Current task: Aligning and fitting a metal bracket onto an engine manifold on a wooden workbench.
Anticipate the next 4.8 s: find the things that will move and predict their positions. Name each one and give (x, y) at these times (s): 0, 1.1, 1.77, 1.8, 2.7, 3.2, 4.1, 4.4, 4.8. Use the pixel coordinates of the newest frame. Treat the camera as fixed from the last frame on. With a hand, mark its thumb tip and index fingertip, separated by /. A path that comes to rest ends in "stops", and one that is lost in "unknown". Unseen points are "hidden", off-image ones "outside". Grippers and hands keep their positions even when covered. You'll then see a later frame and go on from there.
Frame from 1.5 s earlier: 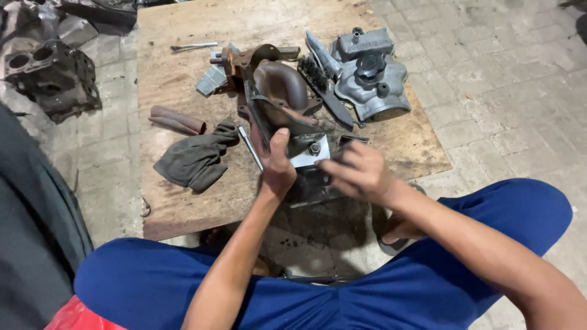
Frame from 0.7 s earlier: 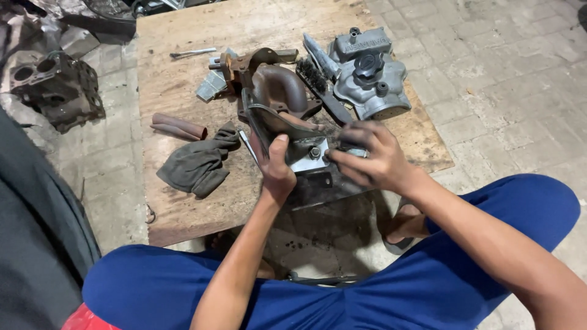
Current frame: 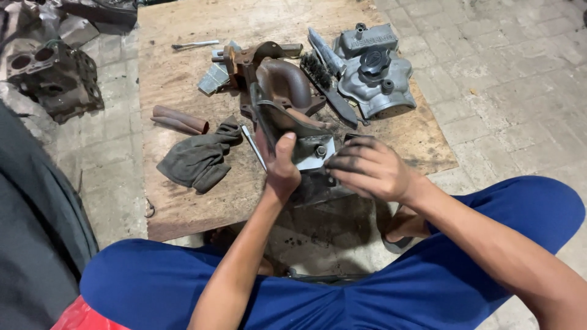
small dark piece of sandpaper: (333, 163) (333, 162) (336, 166) (338, 160) (336, 155) (341, 138) (335, 147) (334, 150) (338, 141)
left hand: (300, 134)/(284, 114) (301, 131)/(300, 112) (307, 132)/(302, 108) (308, 131)/(302, 106) (301, 126)/(300, 112) (297, 125)/(298, 109) (296, 121)/(289, 105) (294, 122)/(288, 105) (297, 121)/(295, 107)
right hand: (338, 182)/(331, 178) (343, 181)/(329, 175) (353, 182)/(333, 172) (356, 181)/(334, 170) (339, 169)/(328, 164) (349, 153)/(335, 147) (337, 161)/(324, 156) (340, 164)/(323, 160) (344, 158)/(328, 151)

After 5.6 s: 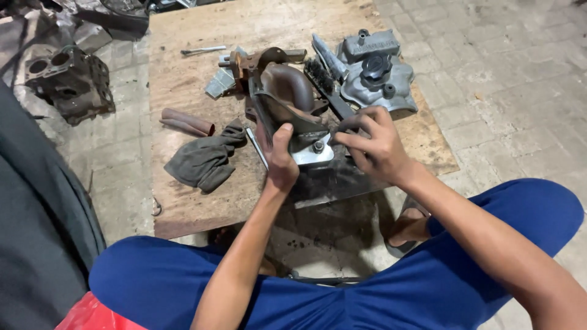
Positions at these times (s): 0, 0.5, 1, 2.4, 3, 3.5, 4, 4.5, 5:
small dark piece of sandpaper: (341, 131) (333, 152) (342, 138) (338, 155) (340, 146) (342, 163) (345, 144) (340, 163) (343, 143)
left hand: (292, 123)/(288, 107) (292, 121)/(281, 107) (300, 123)/(289, 101) (301, 122)/(293, 108) (282, 124)/(276, 112) (301, 124)/(292, 110) (296, 126)/(290, 111) (299, 121)/(293, 107) (287, 118)/(283, 106)
right hand: (351, 140)/(333, 139) (338, 164)/(321, 161) (351, 152)/(334, 146) (340, 171)/(333, 163) (344, 161)/(338, 155) (341, 180)/(335, 172) (346, 162)/(341, 152) (343, 180)/(336, 173) (348, 163)/(338, 152)

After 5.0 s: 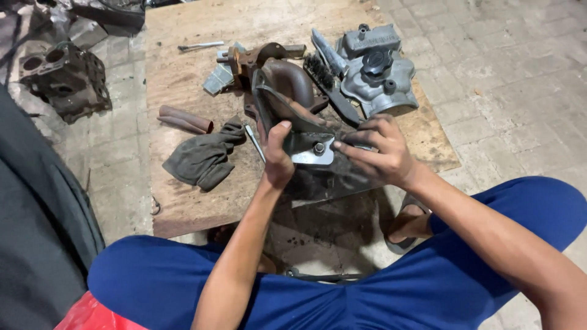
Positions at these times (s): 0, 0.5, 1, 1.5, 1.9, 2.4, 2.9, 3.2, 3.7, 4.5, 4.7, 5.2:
small dark piece of sandpaper: (344, 140) (342, 151) (342, 150) (339, 161) (340, 158) (341, 146) (341, 158) (341, 163) (345, 146) stops
left hand: (288, 115)/(283, 103) (292, 122)/(285, 106) (291, 118)/(283, 105) (304, 119)/(303, 109) (302, 122)/(297, 110) (301, 124)/(297, 109) (292, 119)/(283, 105) (304, 119)/(297, 101) (298, 121)/(290, 104) (303, 119)/(294, 101) (298, 121)/(289, 104) (307, 125)/(303, 109)
right hand: (350, 160)/(339, 150) (346, 166)/(339, 160) (345, 168)/(336, 159) (341, 181)/(333, 174) (338, 169)/(337, 169) (341, 158)/(336, 156) (346, 175)/(335, 171) (344, 180)/(334, 175) (348, 162)/(341, 156) (344, 168)/(338, 164) stops

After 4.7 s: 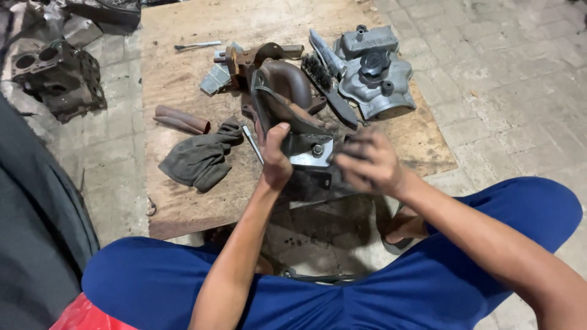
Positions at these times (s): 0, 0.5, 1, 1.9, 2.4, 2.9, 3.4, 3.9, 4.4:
small dark piece of sandpaper: (344, 151) (345, 151) (345, 148) (347, 139) (343, 147) (346, 144) (341, 150) (333, 159) (340, 143)
left hand: (298, 122)/(289, 105) (307, 125)/(303, 110) (302, 124)/(296, 110) (291, 118)/(281, 103) (299, 119)/(294, 101) (303, 123)/(302, 108) (294, 129)/(287, 114) (294, 141)/(272, 118) (289, 137)/(254, 117)
right hand: (343, 167)/(336, 161) (342, 167)/(338, 163) (343, 165)/(340, 158) (344, 153)/(340, 147) (337, 165)/(334, 157) (344, 159)/(340, 154) (338, 164)/(335, 158) (327, 180)/(323, 169) (334, 163)/(331, 150)

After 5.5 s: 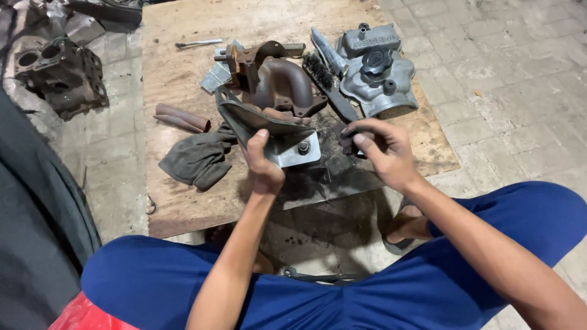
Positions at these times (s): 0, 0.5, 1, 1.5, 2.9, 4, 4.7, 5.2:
dark metal bracket with shiny plate and bolt: (277, 131) (284, 131) (288, 131) (292, 132) (286, 127) (287, 130) (289, 128) (282, 130)
small dark piece of sandpaper: (349, 141) (335, 143) (331, 141) (333, 137) (330, 137) (329, 149) (331, 141) (343, 123)
left hand: (277, 124)/(263, 107) (277, 126)/(257, 107) (280, 128)/(262, 109) (291, 131)/(275, 107) (282, 118)/(266, 105) (289, 123)/(273, 105) (291, 124)/(277, 107) (277, 123)/(268, 110)
right hand: (352, 135)/(342, 131) (327, 149)/(328, 137) (324, 151)/(328, 135) (326, 142)/(334, 146) (323, 143)/(326, 144) (324, 155)/(331, 150) (324, 147)/(333, 144) (339, 126)/(343, 125)

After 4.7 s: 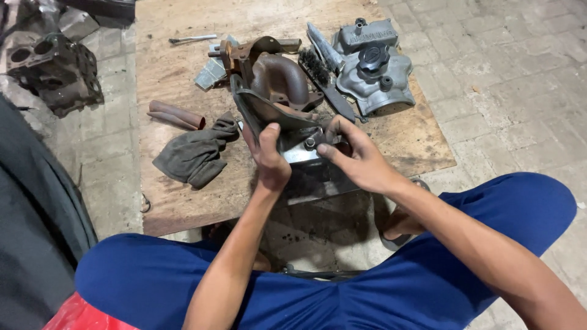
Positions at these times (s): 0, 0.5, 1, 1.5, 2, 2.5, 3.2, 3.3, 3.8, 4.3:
small dark piece of sandpaper: (327, 138) (339, 120) (333, 141) (332, 143) (334, 149) (334, 139) (332, 138) (333, 144) (333, 134) (331, 145)
left hand: (287, 121)/(272, 104) (271, 120)/(263, 108) (275, 123)/(261, 103) (284, 128)/(271, 113) (284, 127)/(273, 110) (294, 127)/(287, 107) (287, 126)/(287, 114) (284, 129)/(286, 117) (289, 129)/(290, 116) (286, 120)/(275, 104)
right hand: (320, 145)/(328, 142) (334, 124)/(339, 123) (327, 153)/(330, 140) (328, 154)/(334, 148) (325, 164)/(330, 159) (323, 149)/(329, 151) (323, 148)/(327, 148) (323, 156)/(327, 153) (324, 146)/(332, 146) (321, 155)/(325, 150)

